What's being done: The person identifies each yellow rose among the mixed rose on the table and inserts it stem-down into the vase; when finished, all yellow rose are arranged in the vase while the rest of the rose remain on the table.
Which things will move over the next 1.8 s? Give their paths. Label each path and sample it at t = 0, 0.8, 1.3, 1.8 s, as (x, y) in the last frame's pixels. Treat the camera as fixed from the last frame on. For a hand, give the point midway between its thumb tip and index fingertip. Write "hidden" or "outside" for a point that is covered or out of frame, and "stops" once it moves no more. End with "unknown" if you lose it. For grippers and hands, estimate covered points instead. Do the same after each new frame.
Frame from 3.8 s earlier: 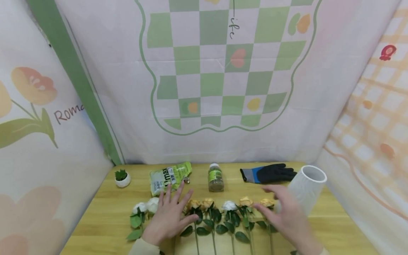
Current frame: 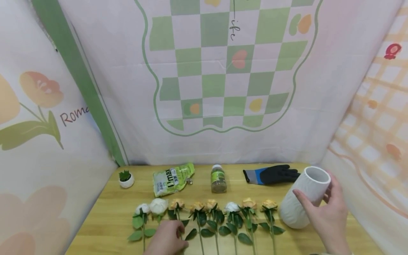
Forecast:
yellow rose: (178, 220) (177, 210) (197, 175) (252, 124)
left hand: (196, 239) (188, 225) (210, 186) (266, 140)

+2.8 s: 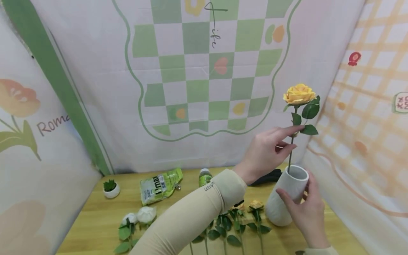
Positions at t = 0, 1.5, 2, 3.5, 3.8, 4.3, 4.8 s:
yellow rose: (295, 122) (286, 157) (288, 159) stops
left hand: (308, 136) (293, 169) (273, 185) (199, 243) (200, 242) (205, 241) (205, 241)

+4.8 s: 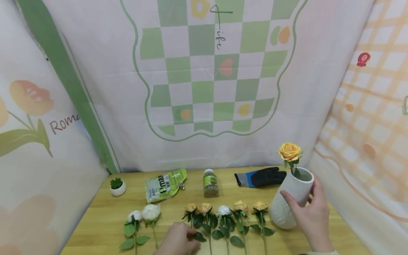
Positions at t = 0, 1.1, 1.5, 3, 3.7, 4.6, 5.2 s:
yellow rose: (192, 224) (206, 181) (233, 168) (289, 128) (289, 144) (288, 156) (292, 163)
left hand: (208, 241) (222, 194) (249, 176) (308, 138) (303, 154) (302, 169) (295, 175)

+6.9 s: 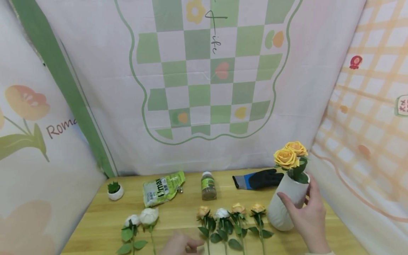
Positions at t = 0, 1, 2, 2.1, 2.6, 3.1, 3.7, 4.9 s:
yellow rose: (207, 228) (209, 228) (202, 208) (202, 202) (210, 163) (263, 134) (280, 124) (292, 144)
left hand: (212, 250) (224, 251) (217, 225) (217, 218) (228, 177) (282, 154) (299, 140) (303, 157)

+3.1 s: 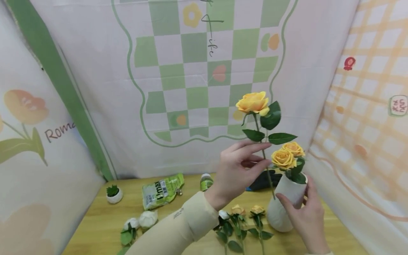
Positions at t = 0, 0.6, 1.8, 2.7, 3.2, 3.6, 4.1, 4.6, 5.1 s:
yellow rose: (260, 135) (277, 124) (289, 144) (281, 152) (277, 154) (283, 156) (289, 168) stops
left hand: (279, 154) (296, 141) (300, 158) (297, 167) (294, 169) (291, 162) (288, 170) (275, 204) (271, 231)

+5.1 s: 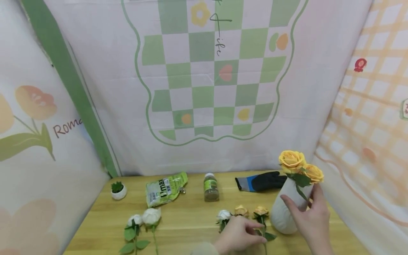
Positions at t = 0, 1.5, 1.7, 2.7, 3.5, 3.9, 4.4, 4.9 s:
yellow rose: (242, 215) (244, 225) (248, 226) (245, 206) (249, 152) (250, 129) (252, 121) (260, 121)
left hand: (274, 233) (257, 244) (260, 242) (260, 212) (266, 156) (266, 131) (268, 121) (279, 125)

